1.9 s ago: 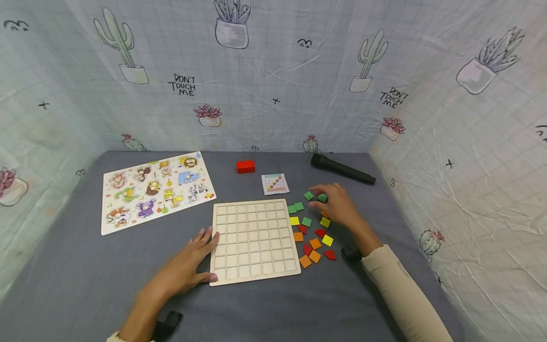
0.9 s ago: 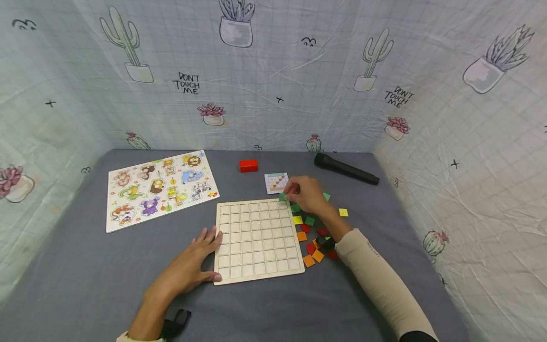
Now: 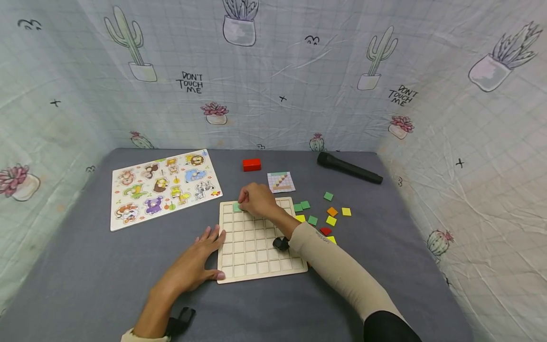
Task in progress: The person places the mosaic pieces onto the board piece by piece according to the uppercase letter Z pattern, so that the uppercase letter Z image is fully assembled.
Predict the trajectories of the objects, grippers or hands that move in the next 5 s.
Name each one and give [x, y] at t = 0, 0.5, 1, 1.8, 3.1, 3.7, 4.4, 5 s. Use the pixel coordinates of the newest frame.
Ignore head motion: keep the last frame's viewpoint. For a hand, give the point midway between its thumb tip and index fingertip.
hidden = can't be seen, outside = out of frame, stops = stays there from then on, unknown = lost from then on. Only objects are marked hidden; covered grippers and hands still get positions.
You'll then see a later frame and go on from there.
green square tile: [297, 208] [298, 208] [298, 208] [278, 203] [247, 207] stops
green square tile: [305, 205] [305, 205] [305, 205] [305, 205] [305, 205] [307, 206] [288, 203] [257, 206]
right hand: [238, 207] [258, 202] [292, 206] [277, 201] [259, 201] [302, 205] [286, 201] [258, 204]

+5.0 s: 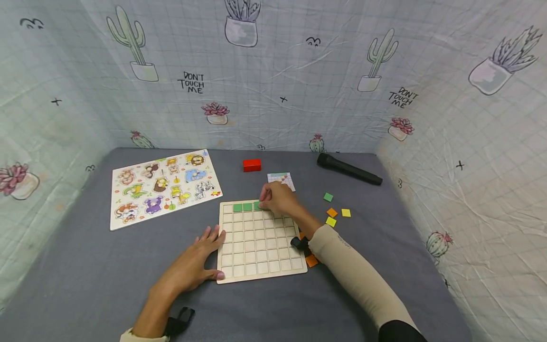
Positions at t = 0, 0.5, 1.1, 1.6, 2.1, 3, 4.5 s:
green square tile: [328, 197] [328, 197] [328, 197] [328, 197] [319, 199] [276, 202] [267, 206]
right hand: [258, 204] [259, 203] [303, 195] [325, 196] [317, 199] [276, 200] [309, 220]

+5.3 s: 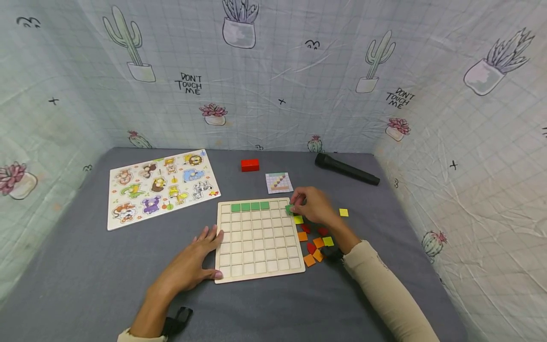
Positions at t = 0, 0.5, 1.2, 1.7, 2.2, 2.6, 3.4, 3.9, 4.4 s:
green square tile: [290, 209] [273, 205] stops
red quarter-circle tile: [306, 228] [306, 228] [306, 228] [306, 228] [305, 228] [301, 220] [286, 209] [280, 212] [275, 213]
right hand: [289, 208] [273, 204] [274, 203] [298, 220] [304, 229] [299, 219] [283, 211] [277, 209] [275, 210]

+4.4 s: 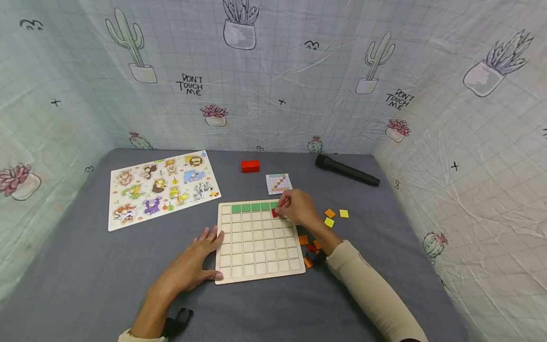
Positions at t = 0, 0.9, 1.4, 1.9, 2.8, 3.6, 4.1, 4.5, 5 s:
yellow square tile: [297, 221] [297, 221] [298, 221] [296, 215] [265, 215] stops
red quarter-circle tile: hidden [323, 233] [323, 233] [323, 233] [323, 233] [323, 233] [323, 233] [322, 232] [306, 224]
right hand: [275, 211] [294, 216] [297, 222] [295, 215] [264, 214] [292, 211] [318, 228] [320, 234] [302, 225]

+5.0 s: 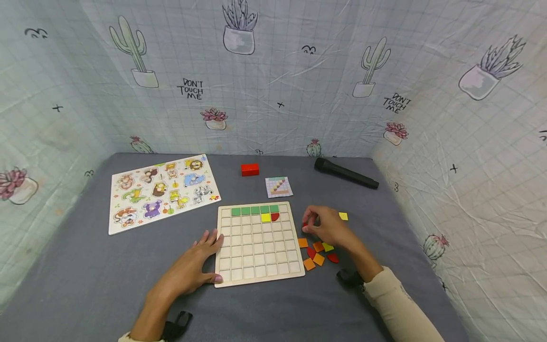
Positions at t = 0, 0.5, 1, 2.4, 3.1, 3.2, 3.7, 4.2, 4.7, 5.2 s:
red quarter-circle tile: [305, 226] [271, 229] [266, 228] stops
yellow square tile: [329, 225] [329, 225] [329, 225] hidden [328, 225] [327, 225] [309, 225] [273, 223] [257, 226] [257, 228]
right hand: [301, 228] [272, 228] [265, 227] [290, 221] [328, 227] [327, 227] [308, 224] [272, 223] [256, 226] [261, 224]

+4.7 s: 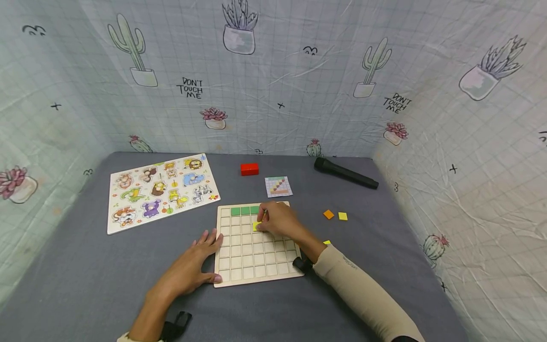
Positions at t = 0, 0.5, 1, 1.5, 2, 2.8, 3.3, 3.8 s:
red quarter-circle tile: [310, 252] [310, 252] [310, 252] [311, 252] [311, 251] [288, 227] [273, 227] [262, 236]
right hand: [256, 226] [260, 224] [299, 228] [307, 249] [309, 252] [287, 230] [267, 229] [259, 234]

